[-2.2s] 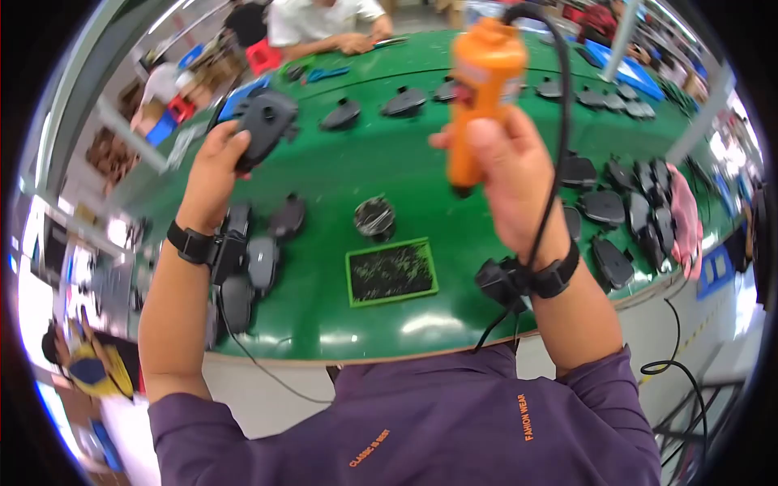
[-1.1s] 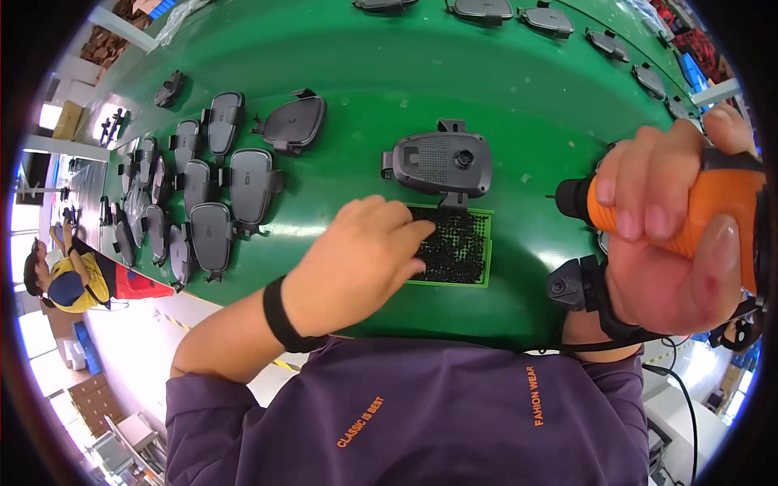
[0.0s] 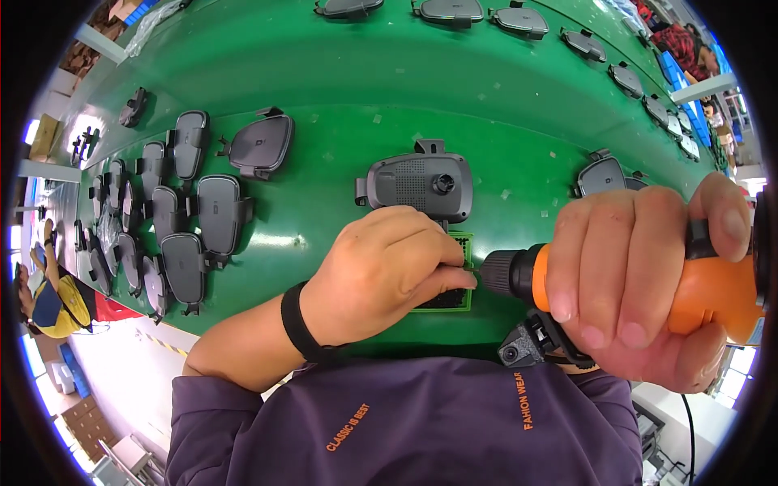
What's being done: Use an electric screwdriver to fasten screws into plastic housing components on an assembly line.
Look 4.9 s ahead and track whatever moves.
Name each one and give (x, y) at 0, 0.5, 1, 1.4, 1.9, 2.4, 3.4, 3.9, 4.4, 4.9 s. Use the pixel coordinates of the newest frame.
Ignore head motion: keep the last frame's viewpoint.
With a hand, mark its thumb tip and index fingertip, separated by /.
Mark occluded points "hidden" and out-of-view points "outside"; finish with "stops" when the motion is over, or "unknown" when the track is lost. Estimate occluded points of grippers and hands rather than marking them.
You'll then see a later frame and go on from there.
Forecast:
orange electric screwdriver: (638, 279) (632, 266) (613, 108) (599, 94) (596, 107) (581, 204) (432, 180) (409, 191) (556, 203) (559, 211)
left hand: (459, 281)/(447, 261) (449, 276)/(451, 254) (396, 195)/(405, 182) (402, 213)/(408, 206) (406, 208)/(413, 196) (414, 218)/(444, 167) (404, 220)/(411, 154) (403, 212)/(416, 156) (409, 219)/(414, 152) (408, 220)/(406, 206)
right hand: (707, 270)/outside (732, 284)/(666, 35) (621, 84)/(570, 15) (557, 74)/(527, 38) (554, 98)/(530, 76) (667, 320)/(650, 79) (448, 185)/(399, 52) (413, 234)/(380, 122) (677, 284)/(612, 39) (676, 315)/(619, 40)

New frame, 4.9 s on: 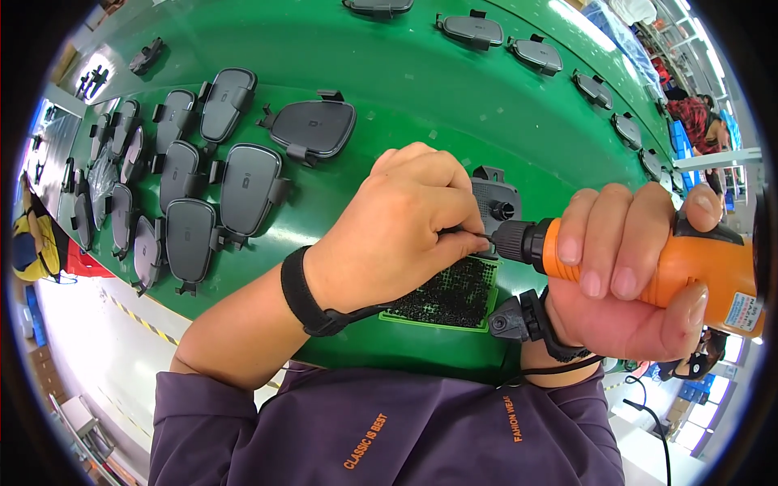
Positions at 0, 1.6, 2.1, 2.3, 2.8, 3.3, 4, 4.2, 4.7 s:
orange electric screwdriver: (644, 261) (602, 226) (696, 303) (692, 309) (692, 316) (675, 318) (668, 314) (666, 313) (677, 291)
dark grey plastic phone holder housing: (483, 209) (456, 208) (477, 203) (477, 203) (477, 203) (477, 203) (477, 203) (477, 203) (480, 209)
left hand: (460, 241)/(468, 229) (452, 233)/(465, 181) (438, 276)/(456, 245) (438, 314)/(452, 293) (464, 290)/(470, 284) (495, 288)/(505, 277) (502, 283)/(504, 274) (504, 285)/(506, 274) (461, 239)/(490, 178)
right hand: (693, 323)/(700, 184) (557, 244)/(549, 174) (693, 315)/(697, 223) (679, 320)/(691, 219) (693, 346)/(693, 235) (683, 370)/(703, 285) (679, 378)/(706, 293) (673, 378)/(700, 292) (688, 318)/(697, 228)

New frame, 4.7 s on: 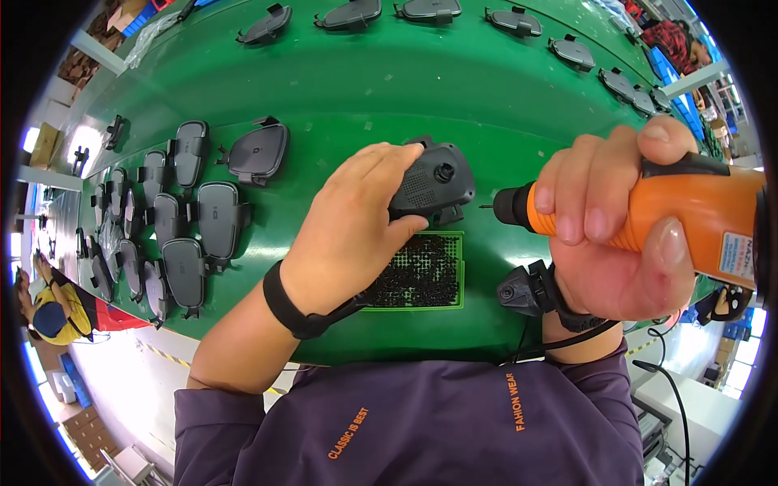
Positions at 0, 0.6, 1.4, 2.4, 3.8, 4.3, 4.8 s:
orange electric screwdriver: (644, 216) (604, 174) (577, 175) (554, 197) (449, 57) (423, 58) (422, 59)
dark grey plastic phone holder housing: (425, 182) (409, 186) (412, 187) (405, 186) (387, 189) (379, 192) (369, 186)
left hand: (410, 217)/(415, 148) (391, 230)/(406, 174) (394, 226)/(414, 171) (404, 280)/(400, 271) (395, 209)/(375, 161) (395, 211)/(376, 166) (393, 205)/(374, 164)
right hand: (676, 255)/(645, 116) (608, 183)/(551, 84) (557, 191)/(526, 147) (620, 264)/(535, 54) (380, 58)/(370, 29) (346, 69)/(350, 51) (330, 91)/(348, 72)

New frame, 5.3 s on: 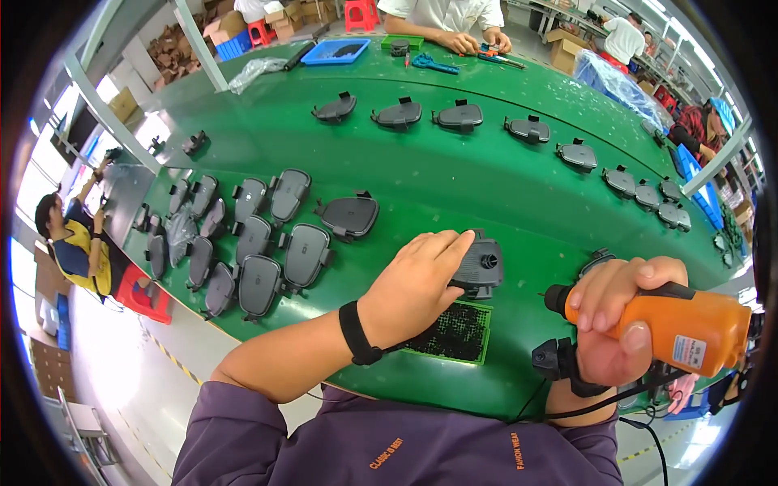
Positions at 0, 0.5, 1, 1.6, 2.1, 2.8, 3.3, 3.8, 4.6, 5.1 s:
orange electric screwdriver: (656, 322) (674, 314) (644, 285) (659, 285) (668, 307) (624, 291) (615, 284) (591, 285) (583, 294) (602, 299)
dark grey plastic phone holder housing: (468, 264) (289, 124) hidden hidden (276, 150) stops
dark grey plastic phone holder housing: (336, 108) (336, 108) (336, 108) (347, 102) (476, 257) (468, 266) stops
left hand: (459, 294)/(470, 234) (283, 134)/(274, 111) (307, 108)/(315, 88) (334, 113)/(331, 96) (456, 242)/(458, 229) (442, 329)/(450, 311) (455, 331)/(458, 324) (481, 323)/(480, 313) (482, 327)/(489, 316) (480, 326)/(487, 314)
right hand: (642, 338)/(649, 265) (646, 310)/(653, 258) (612, 293)/(629, 249) (618, 289)/(634, 250) (656, 306)/(660, 240) (627, 309)/(617, 227) (613, 299)/(598, 222) (613, 328)/(598, 243) (612, 332)/(604, 259) (593, 352)/(597, 277)

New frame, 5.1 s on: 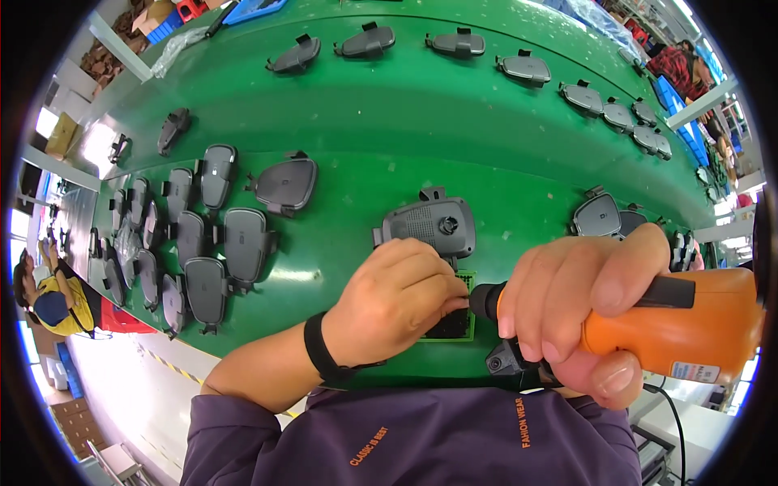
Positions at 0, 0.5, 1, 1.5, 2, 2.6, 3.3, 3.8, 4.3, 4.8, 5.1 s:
orange electric screwdriver: (632, 318) (613, 217) (584, 223) (563, 233) (578, 234) (549, 254) (597, 209) (580, 139) (568, 140) (560, 139) (562, 149)
left hand: (452, 297)/(458, 285) (421, 256)/(425, 243) (421, 253)/(422, 241) (422, 250)/(426, 239) (422, 254)/(426, 244) (431, 263)/(415, 250) (428, 246)/(425, 207) (409, 256)/(414, 216) (414, 256)/(421, 216) stops
right hand: (609, 397)/(627, 279) (610, 223)/(572, 149) (565, 232)/(541, 188) (575, 238)/(545, 196) (568, 250)/(540, 199) (638, 309)/(559, 152) (630, 227)/(573, 122) (543, 119)/(522, 92) (523, 135)/(514, 123) (524, 138)/(517, 123) (530, 142)/(520, 117)

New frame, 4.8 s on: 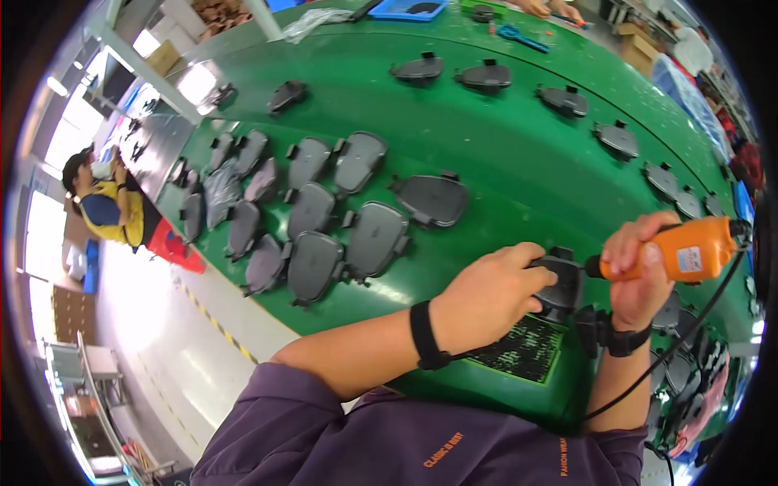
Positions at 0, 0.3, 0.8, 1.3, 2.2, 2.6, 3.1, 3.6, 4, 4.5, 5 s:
orange electric screwdriver: (669, 253) (669, 261) (693, 337) (681, 360) (653, 352) (649, 319) (631, 220) (617, 207) (685, 313) (709, 397) (701, 362)
dark grey plastic phone holder housing: (550, 284) (545, 285) (543, 280) (543, 280) (543, 280) (543, 280) (533, 277) (532, 272) (536, 282) (550, 280) (550, 280)
left hand: (532, 307)/(549, 277) (530, 306)/(546, 277) (478, 347)/(490, 332) (506, 336)/(503, 329) (524, 337)/(527, 325) (529, 308)/(534, 266) (526, 291)/(523, 249) (527, 287)/(524, 248) (520, 298)/(509, 238) (334, 61)/(346, 30) (366, 76)/(390, 47)
right hand: (649, 246)/(643, 229) (653, 251)/(648, 226) (664, 342)/(672, 261) (643, 380)/(655, 299) (660, 401)/(672, 314) (666, 332)/(656, 244) (603, 208)/(589, 176) (569, 204)/(569, 191) (674, 315)/(680, 254) (700, 397)/(713, 349) (687, 369)/(701, 334)

